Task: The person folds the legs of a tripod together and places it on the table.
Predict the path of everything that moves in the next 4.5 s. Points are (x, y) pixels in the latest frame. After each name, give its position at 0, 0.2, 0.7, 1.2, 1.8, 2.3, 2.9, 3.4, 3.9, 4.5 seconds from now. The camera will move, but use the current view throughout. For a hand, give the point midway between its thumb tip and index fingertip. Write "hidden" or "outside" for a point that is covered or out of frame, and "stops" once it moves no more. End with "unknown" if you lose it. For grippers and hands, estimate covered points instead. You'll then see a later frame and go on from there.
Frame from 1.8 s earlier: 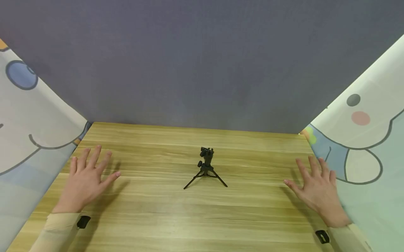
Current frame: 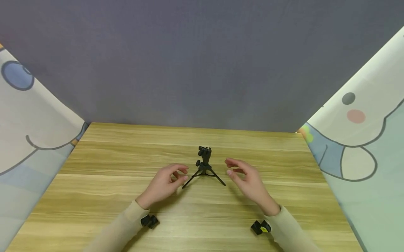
left hand: (187, 176) (191, 176) (197, 177) (199, 177) (198, 178) (199, 177) (200, 175) (197, 177) (198, 177) (201, 176)
right hand: (227, 168) (221, 163) (207, 154) (204, 154) (204, 155) (204, 154) (204, 152) stops

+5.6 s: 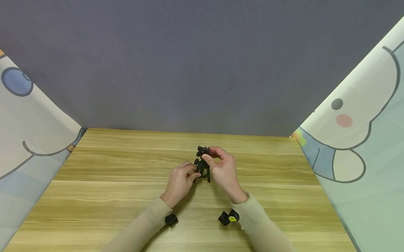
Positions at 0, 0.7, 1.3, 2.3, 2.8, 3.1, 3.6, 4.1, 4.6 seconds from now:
right hand: (203, 154) (202, 154) (211, 161) (206, 177) (208, 175) (211, 173) (211, 174) (210, 174) (207, 174)

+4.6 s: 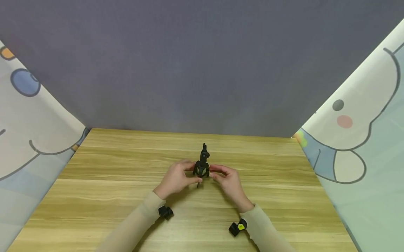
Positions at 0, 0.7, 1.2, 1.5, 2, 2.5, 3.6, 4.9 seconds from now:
left hand: (199, 174) (198, 177) (199, 174) (201, 165) (205, 154) (201, 153) (182, 161) (179, 168)
right hand: (209, 174) (205, 178) (204, 179) (203, 181) (201, 182) (202, 181) (225, 171) (221, 171)

